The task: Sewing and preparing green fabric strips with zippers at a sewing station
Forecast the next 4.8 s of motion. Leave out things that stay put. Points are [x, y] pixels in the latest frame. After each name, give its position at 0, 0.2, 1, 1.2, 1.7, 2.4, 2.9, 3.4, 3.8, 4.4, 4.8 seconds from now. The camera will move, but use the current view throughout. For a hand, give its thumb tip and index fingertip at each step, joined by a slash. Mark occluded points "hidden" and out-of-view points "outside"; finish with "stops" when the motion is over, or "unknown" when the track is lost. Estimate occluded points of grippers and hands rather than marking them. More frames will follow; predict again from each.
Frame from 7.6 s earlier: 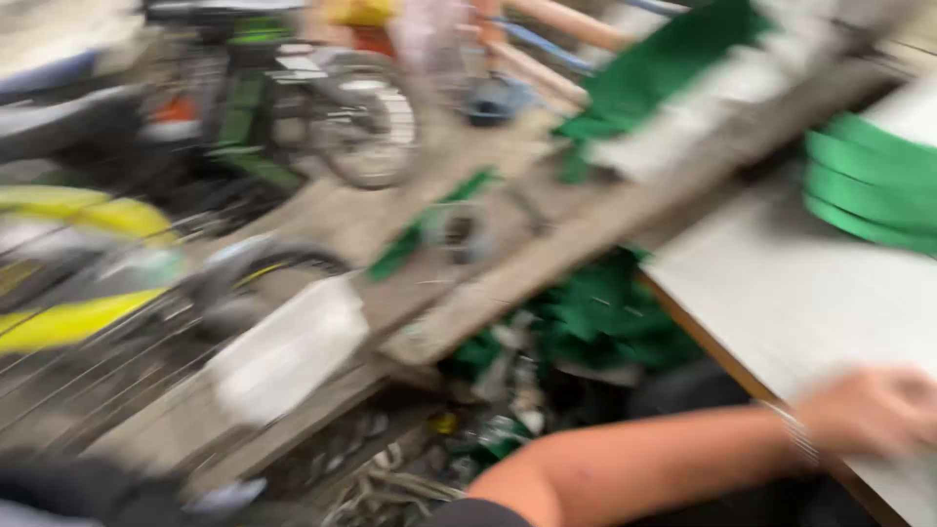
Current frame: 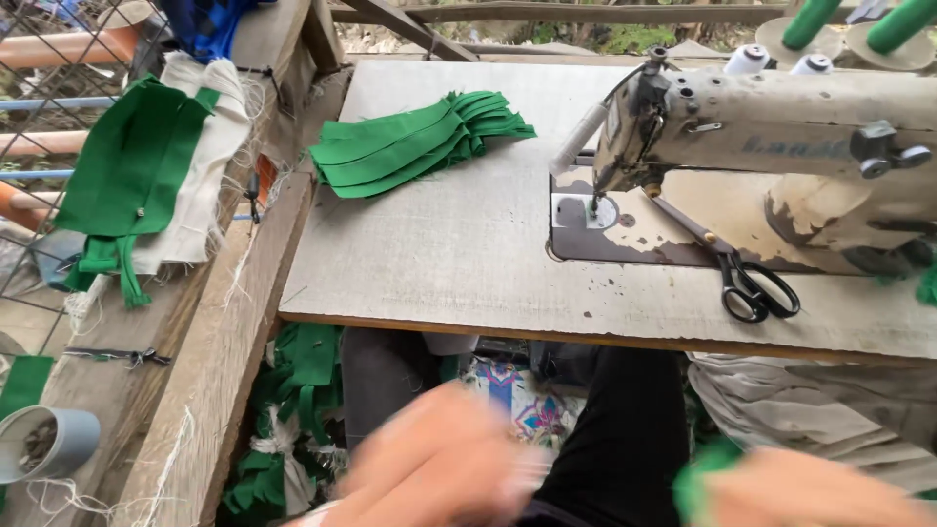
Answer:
green fabric strip with zipper: [706, 471] [560, 473] [557, 288] [547, 285] [482, 257] [482, 268] [470, 269] [479, 220] [475, 195] [473, 195] [475, 206]
right hand: [795, 507]/outside [592, 460]/[564, 487] [625, 271]/[635, 235] [553, 328]/[565, 288] [492, 345]/[485, 330] [525, 370]/[511, 367] [510, 351]/[504, 346] [510, 286]/[500, 282] [495, 263]/[482, 256] [496, 259]/[484, 252] unknown

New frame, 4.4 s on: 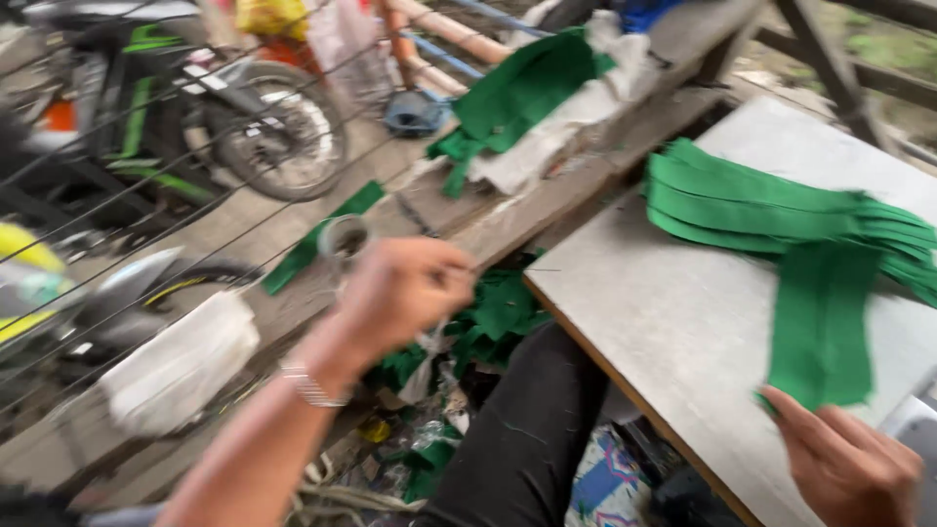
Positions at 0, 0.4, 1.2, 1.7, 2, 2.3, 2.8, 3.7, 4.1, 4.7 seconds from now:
green fabric strip with zipper: [821, 325] [811, 336] [788, 360] [791, 368] [794, 370] [794, 371] [797, 376] [794, 379] [792, 378] [789, 373]
small metal zipper slider: hidden hidden hidden hidden [679, 486] [689, 484] [687, 471] [688, 474] [687, 470] [697, 493]
left hand: [457, 279]/[477, 275] [673, 473]/[694, 473] [693, 488]/[701, 479] [686, 477]/[687, 473] [679, 481]/[680, 474] [686, 491]/[683, 481] [685, 479]/[681, 465] [685, 482]/[679, 463] [686, 477]/[685, 455] [692, 490]/[691, 478]

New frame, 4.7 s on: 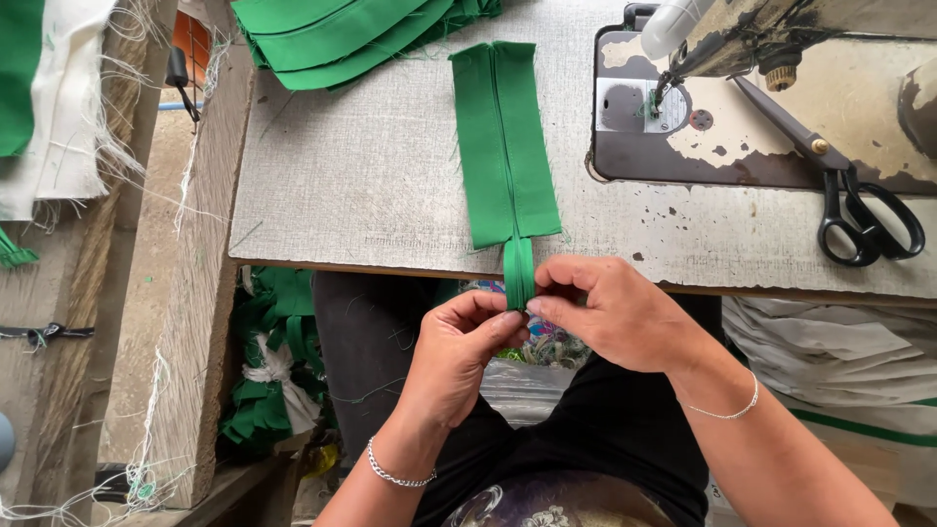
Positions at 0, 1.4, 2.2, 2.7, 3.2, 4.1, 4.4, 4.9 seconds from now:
right hand: [537, 305]/[535, 309] [537, 304]/[542, 325] [538, 319]/[528, 306] [523, 321]/[520, 314] [518, 323]/[518, 318] [545, 309]/[537, 305] [540, 310]/[533, 304] [530, 307]/[515, 306]

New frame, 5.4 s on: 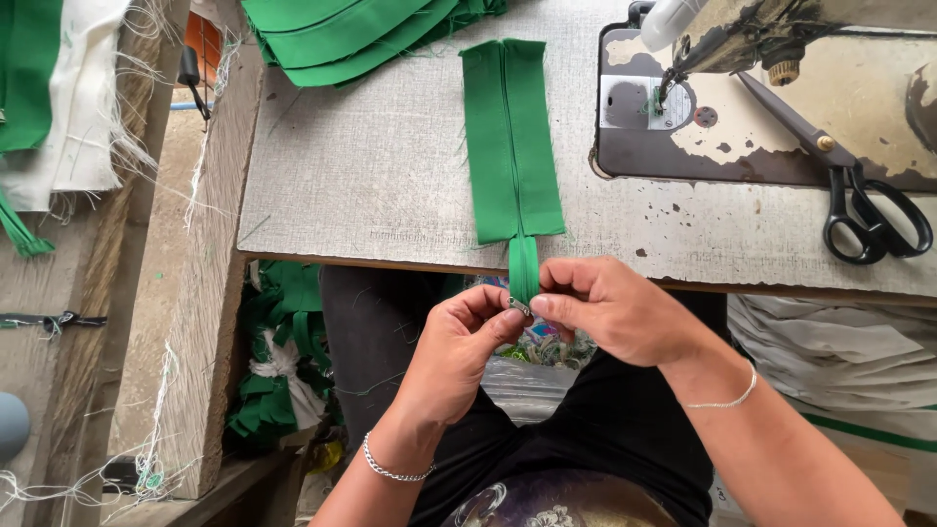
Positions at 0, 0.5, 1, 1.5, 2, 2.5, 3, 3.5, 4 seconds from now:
green fabric strip with zipper: [512, 149] [515, 152] [562, 127] [567, 106] [567, 108] [565, 102] [589, 107] [567, 114] [572, 116]
small metal zipper slider: [520, 306] [521, 303] [649, 204] [709, 78] [712, 73] [709, 78] [709, 76] [708, 75] hidden
left hand: [524, 309]/[521, 311] [522, 307]/[519, 307] [658, 217]/[643, 221] [718, 102]/[705, 106] [724, 95]/[710, 102] [710, 109]/[697, 113] [735, 130]/[721, 131] [724, 97]/[710, 106] [706, 118]/[702, 125]
right hand: [534, 305]/[528, 320] [534, 310]/[551, 325] [654, 215]/[656, 224] [722, 97]/[728, 110] [734, 92]/[734, 103] [732, 98]/[742, 112] [728, 103]/[739, 118] [731, 103]/[731, 110] [726, 114]/[721, 123]

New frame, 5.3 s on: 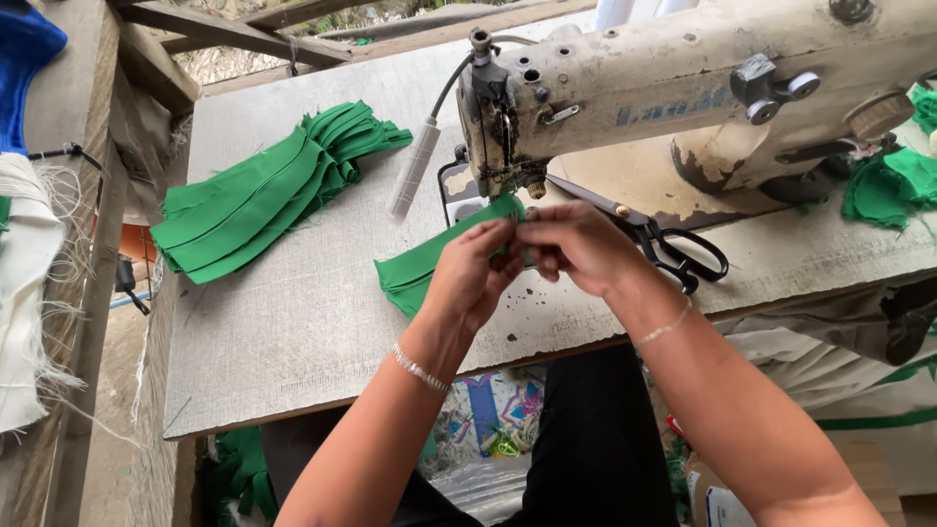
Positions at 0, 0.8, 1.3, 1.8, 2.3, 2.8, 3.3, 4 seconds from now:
green fabric strip with zipper: [430, 263] [426, 253] [389, 272] [385, 292] [381, 297] [386, 294] [359, 289] [370, 291]
small metal zipper slider: hidden hidden [460, 298] [470, 366] hidden hidden hidden hidden
left hand: [512, 221]/[516, 221] [506, 263]/[505, 258] [452, 319]/[450, 319] [471, 387]/[470, 387] [465, 372]/[468, 380] [467, 359]/[462, 365] [443, 354]/[446, 357] [455, 368]/[460, 366]
right hand: [520, 230]/[520, 240] [540, 247]/[528, 223] [491, 306]/[472, 284] [490, 373]/[485, 374] [468, 386]/[447, 362] [485, 358]/[484, 358] [458, 367]/[454, 366] [464, 376]/[459, 382]

